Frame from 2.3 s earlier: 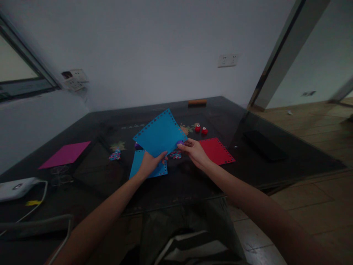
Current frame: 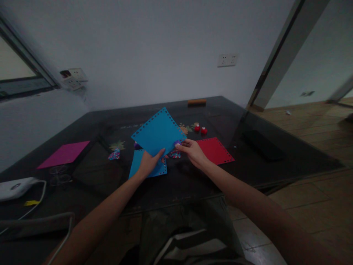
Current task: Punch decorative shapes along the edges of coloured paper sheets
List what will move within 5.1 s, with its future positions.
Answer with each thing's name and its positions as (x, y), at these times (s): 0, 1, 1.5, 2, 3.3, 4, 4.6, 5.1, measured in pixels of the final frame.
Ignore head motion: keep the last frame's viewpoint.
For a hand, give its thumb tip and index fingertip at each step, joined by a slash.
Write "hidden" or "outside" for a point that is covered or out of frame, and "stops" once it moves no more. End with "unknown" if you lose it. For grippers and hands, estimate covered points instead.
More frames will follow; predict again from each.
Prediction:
blue paper sheet: (159, 133) (154, 132) (155, 132) (155, 133) (158, 135) (166, 139) (163, 136) (166, 137)
purple craft punch: (178, 145) (181, 144) (179, 147) (180, 147) (209, 121) (208, 125) stops
right hand: (176, 146)/(177, 143) (182, 137)/(179, 144) (177, 143)/(179, 150) (176, 148)/(176, 142) (206, 124)/(206, 121) (204, 126)/(204, 126) (202, 125)/(204, 127) (198, 122)/(198, 126)

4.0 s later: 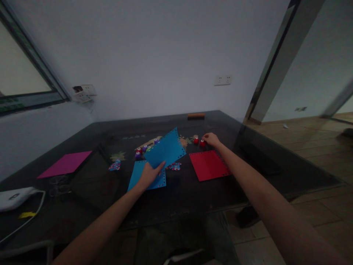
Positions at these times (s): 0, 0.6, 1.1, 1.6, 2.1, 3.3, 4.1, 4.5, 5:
blue paper sheet: (166, 151) (163, 149) (166, 149) (175, 154) (177, 156) (212, 159) (211, 163) stops
left hand: (165, 162)/(160, 173) (165, 163)/(161, 171) (167, 164)/(164, 172) (165, 161)/(161, 169) (166, 162)/(160, 171) (194, 172)/(195, 168) (199, 176)/(197, 166) stops
right hand: (203, 139)/(202, 139) (201, 138)/(203, 140) (197, 136)/(197, 139) (187, 151)/(192, 153) (187, 151)/(192, 152) (221, 157)/(222, 152) (217, 158)/(218, 152) stops

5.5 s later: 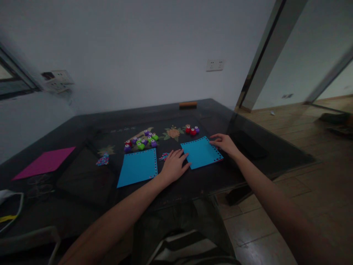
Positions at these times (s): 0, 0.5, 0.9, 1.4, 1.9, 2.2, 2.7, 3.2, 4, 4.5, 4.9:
left hand: (190, 163)/(189, 154) (190, 164)/(188, 154) (173, 154)/(176, 148) (132, 152)/(136, 149) (139, 162)/(139, 153) (139, 163)/(138, 152) (140, 163)/(138, 152) (139, 163)/(137, 153) (130, 150)/(129, 148) (130, 151)/(129, 149) (130, 152)/(131, 151)
right hand: (210, 142)/(210, 139) (211, 145)/(212, 141) (212, 142)/(213, 139) (177, 139)/(175, 137) (149, 157)/(149, 150) (149, 160)/(148, 150) (149, 160)/(149, 150) (149, 160)/(148, 149) (152, 150)/(151, 147) (153, 148)/(150, 146) (153, 148)/(148, 146)

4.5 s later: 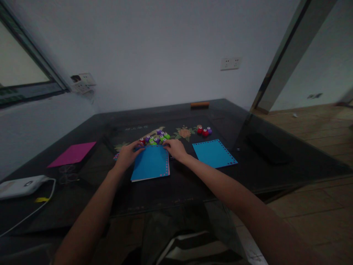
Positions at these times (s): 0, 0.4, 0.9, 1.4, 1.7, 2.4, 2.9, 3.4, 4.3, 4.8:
blue paper sheet: (151, 163) (151, 163) (151, 164) (151, 162) (152, 157) (161, 139) (181, 137) (182, 140) (190, 130) (191, 127)
left hand: (144, 149)/(143, 147) (144, 149)/(145, 149) (143, 149)/(144, 148) (142, 145)/(141, 145) (139, 143)/(139, 143) (155, 147)/(156, 149) (172, 140)/(172, 146) (173, 144)/(171, 149) (153, 140)/(155, 138) (169, 144)/(165, 139)
right hand: (165, 147)/(162, 145) (165, 147)/(160, 145) (164, 150)/(163, 147) (163, 149)/(164, 145) (163, 152)/(171, 151) (173, 139)/(176, 141) (189, 143)/(191, 145) (189, 149)/(192, 149) (195, 140)/(200, 142) (196, 138)/(198, 139)

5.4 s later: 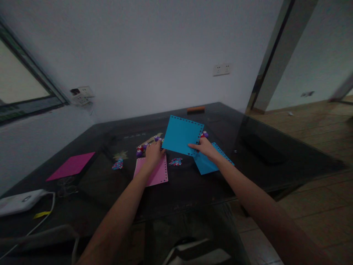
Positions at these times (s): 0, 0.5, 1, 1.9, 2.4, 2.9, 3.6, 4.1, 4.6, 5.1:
blue paper sheet: (183, 136) (186, 129) (186, 130) (185, 129) (184, 129) (182, 130) (180, 133) stops
purple craft punch: hidden (170, 150) (172, 153) (174, 153) (174, 153) (176, 154) stops
left hand: (165, 149)/(163, 145) (176, 152)/(174, 147) (175, 153)/(176, 147) (177, 153)/(178, 149) (178, 153)/(178, 150) (179, 154)/(178, 151) (179, 152)/(179, 152) stops
right hand: (188, 145)/(188, 144) (186, 141)/(186, 140) (184, 146)/(185, 143) (183, 145)/(185, 144) (183, 146)/(184, 145) (182, 146)/(184, 147) (180, 149)/(183, 150) stops

